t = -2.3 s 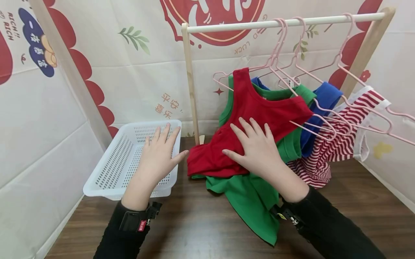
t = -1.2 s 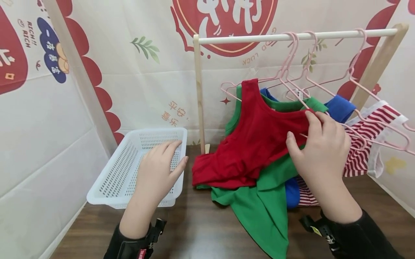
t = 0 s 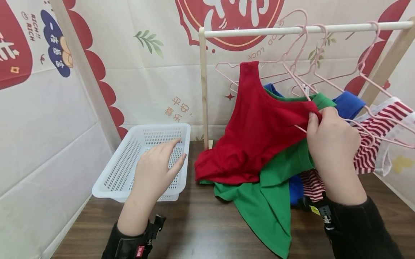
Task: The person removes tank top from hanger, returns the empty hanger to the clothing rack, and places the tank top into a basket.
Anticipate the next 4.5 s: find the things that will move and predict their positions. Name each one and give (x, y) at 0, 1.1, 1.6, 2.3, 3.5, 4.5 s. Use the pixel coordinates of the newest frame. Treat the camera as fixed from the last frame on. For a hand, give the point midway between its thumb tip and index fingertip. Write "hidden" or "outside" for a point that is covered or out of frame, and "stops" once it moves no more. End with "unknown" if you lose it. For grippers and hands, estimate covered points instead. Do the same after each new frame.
red tank top: (256, 129) (261, 138) (249, 151) (245, 169) (240, 174) (242, 166)
pink wire hanger: (283, 67) (295, 79) (267, 96) (238, 123) (258, 144) (279, 135)
left hand: (189, 147) (187, 145) (183, 140) (193, 151) (214, 165) (190, 153)
right hand: (327, 116) (341, 133) (318, 141) (303, 151) (281, 153) (299, 145)

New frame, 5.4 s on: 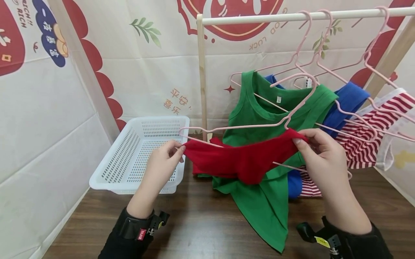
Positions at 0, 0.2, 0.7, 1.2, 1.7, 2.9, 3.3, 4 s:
red tank top: (240, 160) (240, 162) (241, 166) (239, 166) (240, 166) (240, 165) (237, 181) (237, 181)
pink wire hanger: (286, 124) (276, 128) (270, 132) (263, 126) (235, 108) (202, 99) (208, 99) (237, 114)
left hand: (191, 149) (195, 150) (198, 155) (188, 149) (164, 139) (144, 133) (146, 134) (162, 135)
right hand: (302, 137) (297, 139) (292, 140) (293, 141) (300, 137) (297, 139) (293, 139) (287, 135)

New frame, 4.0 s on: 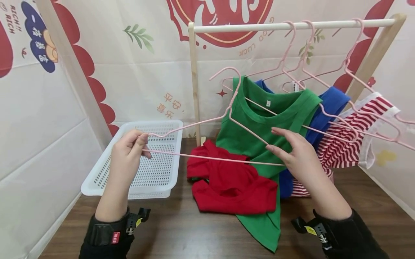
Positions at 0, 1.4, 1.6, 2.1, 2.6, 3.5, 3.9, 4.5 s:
pink wire hanger: (228, 117) (266, 92) (281, 82) (281, 74) (267, 67) (249, 72) stops
left hand: (156, 139) (158, 138) (164, 140) (182, 142) (190, 145) (194, 149) (195, 149) (207, 157)
right hand: (277, 137) (332, 140) (345, 136) (342, 128) (319, 112) (297, 109) (297, 109) (271, 129)

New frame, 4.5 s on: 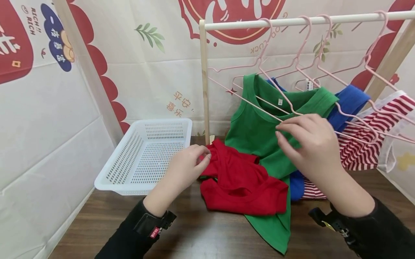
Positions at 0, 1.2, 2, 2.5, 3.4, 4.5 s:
red tank top: (241, 182) (238, 181) (241, 180) (248, 183) (250, 182) (229, 153)
left hand: (216, 156) (220, 161) (229, 156) (248, 174) (247, 187) (219, 132)
right hand: (285, 130) (259, 170) (264, 171) (273, 174) (275, 184) (277, 170)

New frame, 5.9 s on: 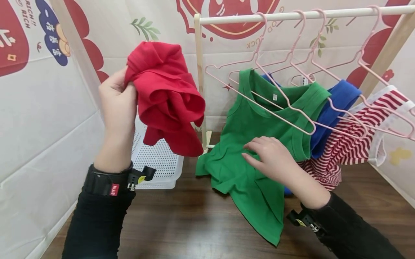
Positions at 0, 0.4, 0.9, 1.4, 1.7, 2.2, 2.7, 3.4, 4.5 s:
red tank top: (165, 97) (140, 101) (144, 132) (148, 145) (151, 152) (164, 157) (167, 160) (146, 160) (146, 160)
left hand: (146, 80) (120, 82) (128, 111) (137, 126) (148, 137) (171, 149) (180, 152) (205, 138) (231, 137)
right hand: (250, 153) (249, 156) (249, 157) (248, 159) (247, 159) (246, 161) (242, 163) (240, 154) (309, 111)

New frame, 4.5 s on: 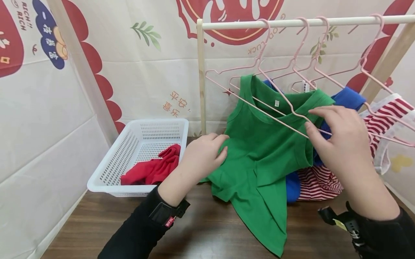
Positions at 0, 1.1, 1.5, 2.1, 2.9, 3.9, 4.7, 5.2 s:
green tank top: (259, 158) (260, 159) (260, 159) (262, 155) (262, 166) (258, 177) (253, 186) (252, 188)
pink wire hanger: (292, 68) (291, 70) (291, 69) (294, 60) (292, 90) (274, 120) (263, 135) (248, 138)
left hand: (234, 143) (229, 149) (228, 149) (225, 148) (220, 151) (211, 146) (212, 146) (207, 152)
right hand: (314, 117) (330, 111) (331, 111) (340, 108) (342, 135) (314, 155) (310, 171) (297, 169)

